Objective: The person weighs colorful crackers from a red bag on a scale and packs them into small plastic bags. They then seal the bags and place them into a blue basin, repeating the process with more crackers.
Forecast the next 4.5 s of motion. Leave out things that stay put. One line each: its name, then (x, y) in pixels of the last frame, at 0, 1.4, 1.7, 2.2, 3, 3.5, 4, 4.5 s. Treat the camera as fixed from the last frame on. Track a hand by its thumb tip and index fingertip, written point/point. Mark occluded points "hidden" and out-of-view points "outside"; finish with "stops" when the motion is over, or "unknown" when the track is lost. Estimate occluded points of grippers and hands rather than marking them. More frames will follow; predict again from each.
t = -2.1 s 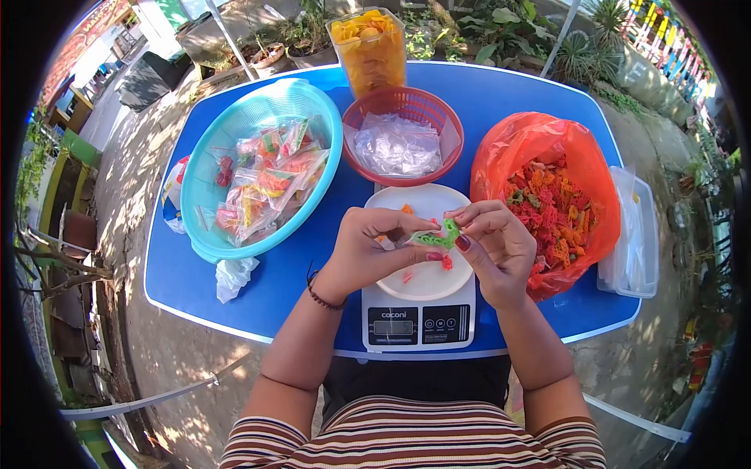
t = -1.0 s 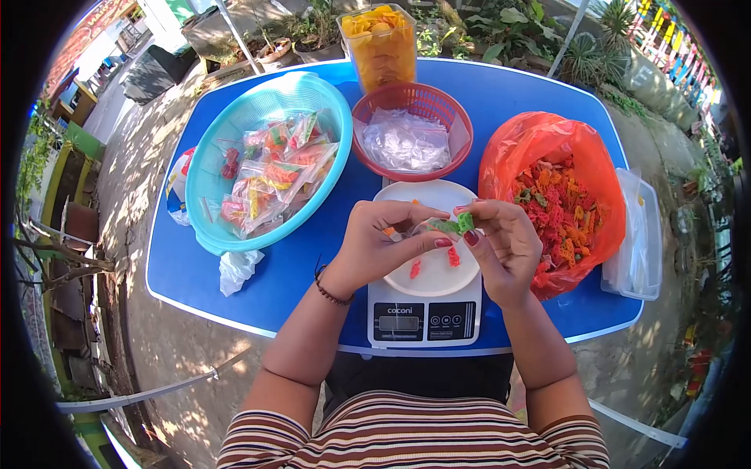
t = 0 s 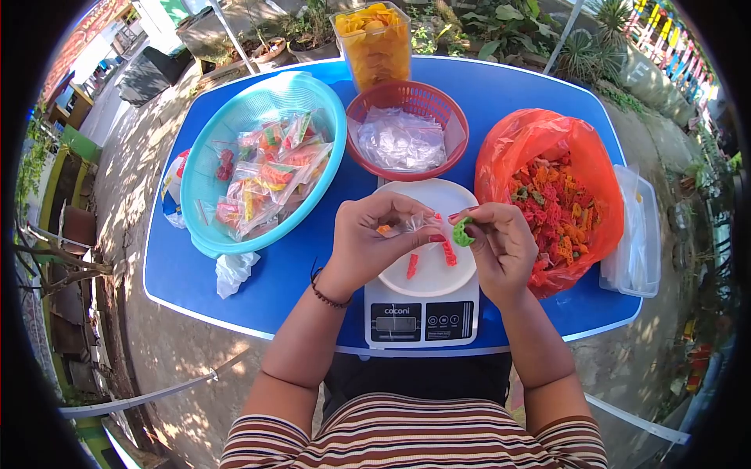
small clear plastic bag: (417, 224) (423, 236) (422, 237) (390, 197) (410, 237) (414, 230) (420, 237) (417, 232)
green lattice cracker: (462, 232) (411, 255) (401, 266) (376, 219) (393, 261) (395, 263) (391, 264) (390, 257)
red cracker stick: (412, 264) (412, 264) (412, 264) (412, 264) (456, 210) (450, 216) (424, 240) (408, 247)
left hand: (429, 236)/(424, 214) (430, 238)/(438, 219) (436, 234)/(444, 214) (373, 172)/(391, 167) (426, 229)/(426, 207) (426, 224)/(431, 216) (424, 221)/(430, 216) (422, 216)/(431, 206)
right hand: (465, 229)/(465, 211) (446, 252)/(444, 232) (427, 261)/(423, 236) (437, 253)/(432, 239) (478, 217)/(474, 205) (480, 214)/(475, 209) (454, 235)/(464, 208) (444, 238)/(446, 208)

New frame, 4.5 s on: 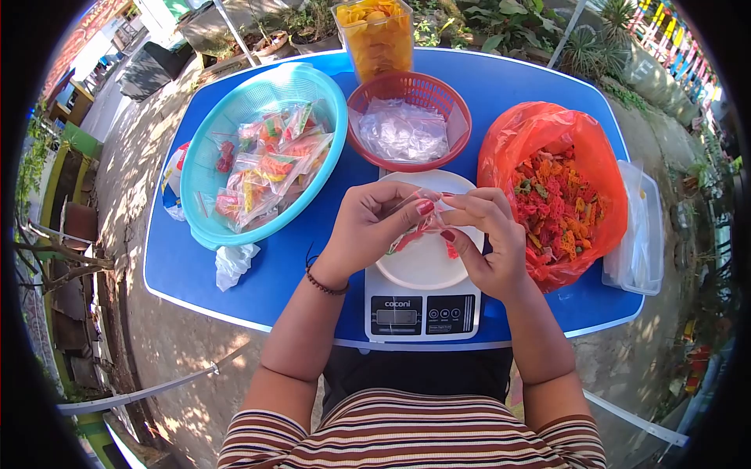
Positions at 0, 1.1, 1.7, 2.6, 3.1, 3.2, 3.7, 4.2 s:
small clear plastic bag: (419, 223) (404, 190) (411, 205) (393, 187) (405, 196) (410, 203) (418, 221) (426, 226)
green lattice cracker: (391, 249) hidden hidden (384, 202) (394, 217) (400, 222) (407, 232) (414, 242)
red cracker stick: (410, 238) (402, 211) (401, 205) (401, 195) (414, 210) (419, 214) (427, 224) (434, 235)
red cracker stick: (452, 249) (463, 209) (455, 203) (399, 197) (412, 212) (417, 216) (429, 223) (440, 230)
orange lattice cracker: (413, 201) (413, 201) (413, 201) (413, 201) (456, 217) (477, 207) (471, 209) (461, 206)
left hand: (423, 207)/(433, 197) (406, 180)/(405, 170) (427, 217)/(428, 189) (384, 172)/(386, 154) (397, 181)/(406, 166) (411, 191)/(413, 171) (436, 232)/(439, 202) (427, 210)/(442, 200)
right hand: (446, 230)/(448, 199) (473, 203)/(474, 180) (479, 208)/(484, 194) (420, 250)/(406, 217) (455, 224)/(460, 207) (486, 213)/(498, 192) (484, 218)/(496, 200) (476, 214)/(483, 201)

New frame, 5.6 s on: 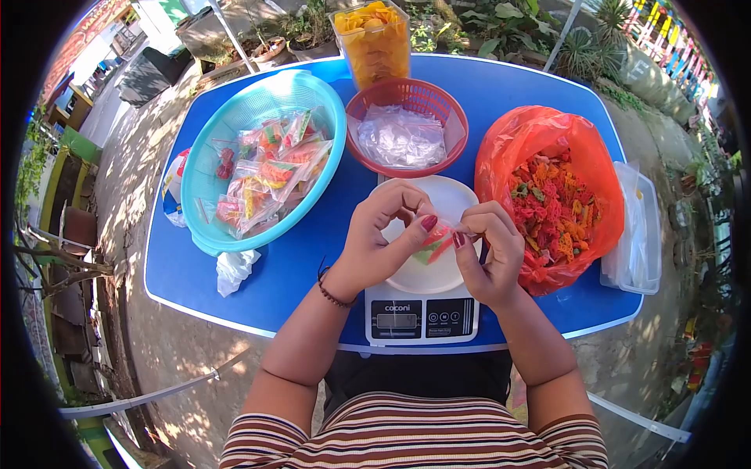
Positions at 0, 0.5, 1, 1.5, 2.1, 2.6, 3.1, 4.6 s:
small clear plastic bag: (437, 239) (434, 238) (409, 222) (256, 195) (250, 185) hidden hidden hidden
orange lattice cracker: (434, 237) (414, 231) (393, 226) hidden hidden hidden hidden hidden
left hand: (433, 224)/(433, 214) (436, 234)/(437, 229) (425, 215)/(426, 207) (254, 197)/(250, 186) (268, 206)/(247, 168) (474, 259)/(492, 208) (536, 192)/(541, 180) (529, 224)/(539, 184)
right hand: (459, 239)/(461, 231) (458, 236)/(459, 230) (455, 223)/(447, 214) (280, 181)/(267, 174) (264, 184)/(249, 163) (508, 214)/(500, 197) (585, 185)/(582, 159) (566, 205)/(573, 187)

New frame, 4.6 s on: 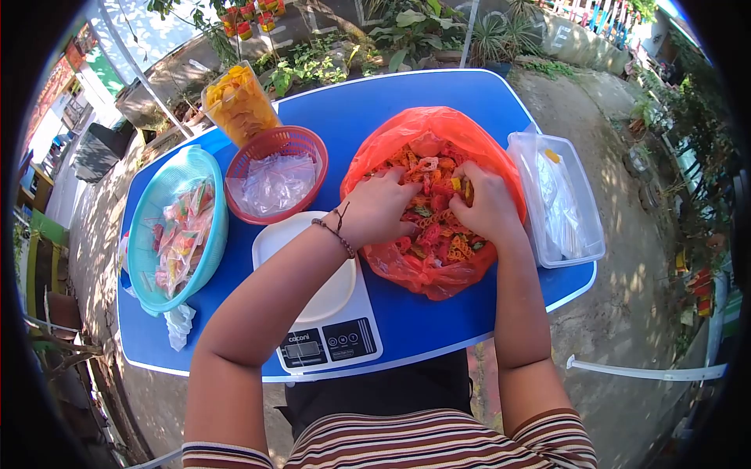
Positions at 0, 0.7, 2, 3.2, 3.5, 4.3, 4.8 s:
yellow cracker stick: (456, 184) (460, 167) (343, 243) (294, 247) stops
orange cracker stick: hidden (413, 180) (330, 241) (302, 269) stops
pink-red lattice cracker: hidden (448, 160) (351, 246) (321, 259) (314, 262) stops
left hand: (412, 230)/(418, 187) (429, 197)/(430, 163) (346, 263)/(336, 244) (371, 266)/(369, 239) (410, 288)/(406, 256) (434, 307)/(432, 259) (425, 295)/(426, 253)
right hand: (453, 199)/(458, 177) (446, 176)/(444, 158) (366, 256)/(367, 250) (413, 214)/(406, 204) (408, 219)/(401, 200) (469, 185)/(470, 159) (432, 198)/(428, 180)

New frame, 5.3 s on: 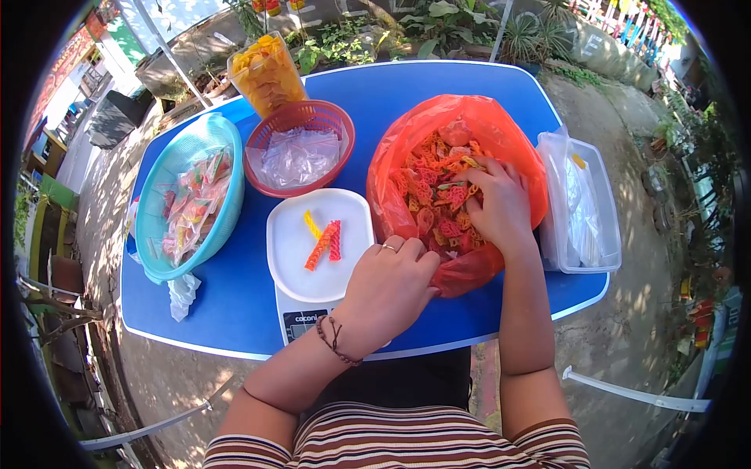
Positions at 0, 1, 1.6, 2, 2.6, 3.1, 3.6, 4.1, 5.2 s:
left hand: (429, 293)/(428, 265) (437, 285)/(424, 250) (440, 218)/(450, 191) (426, 211)/(419, 177) (407, 195)/(396, 167) (438, 207)/(444, 199) (382, 138)/(391, 125) (394, 169)/(387, 148) (396, 152)/(408, 133)
right hand: (469, 199)/(461, 179) (474, 199)/(477, 183) (473, 193)/(468, 177) (505, 185)/(498, 175) (429, 224)/(431, 194) (459, 189)/(458, 161) (435, 203)/(439, 188) (436, 207)/(446, 190) (418, 226)/(414, 188)

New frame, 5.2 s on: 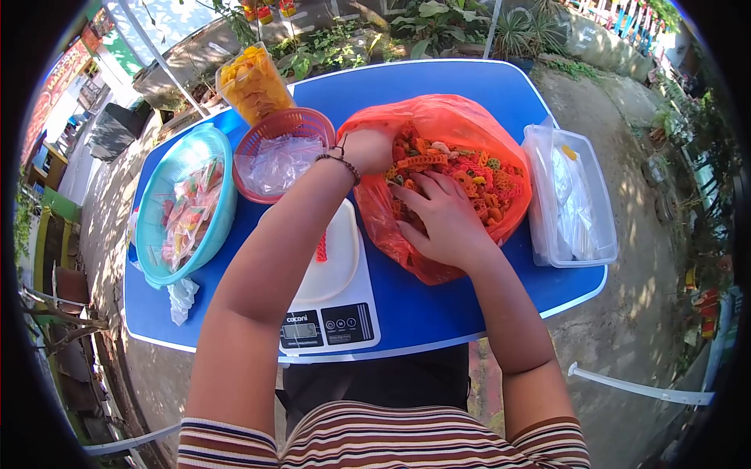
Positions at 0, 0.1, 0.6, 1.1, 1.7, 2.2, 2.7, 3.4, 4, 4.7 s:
green spiral cracker: hidden hidden hidden hidden hidden hidden hidden hidden (421, 158) (287, 222)
left hand: (380, 153)/(393, 134) (379, 157)/(396, 136) (373, 155)/(390, 152) (401, 155)/(406, 133) (395, 151)/(400, 136) (396, 154)/(404, 138) (399, 156)/(408, 135) (418, 144)/(424, 133) (378, 164)/(386, 142) (268, 230)/(265, 227)
right hand: (402, 225)/(397, 188) (403, 227)/(398, 190) (404, 228)/(401, 193) (403, 228)/(400, 192) (404, 229)/(401, 192) (403, 228)/(401, 192) (403, 229)/(400, 193) (408, 212)/(412, 181) (431, 185)/(432, 174) (309, 241)/(305, 234)

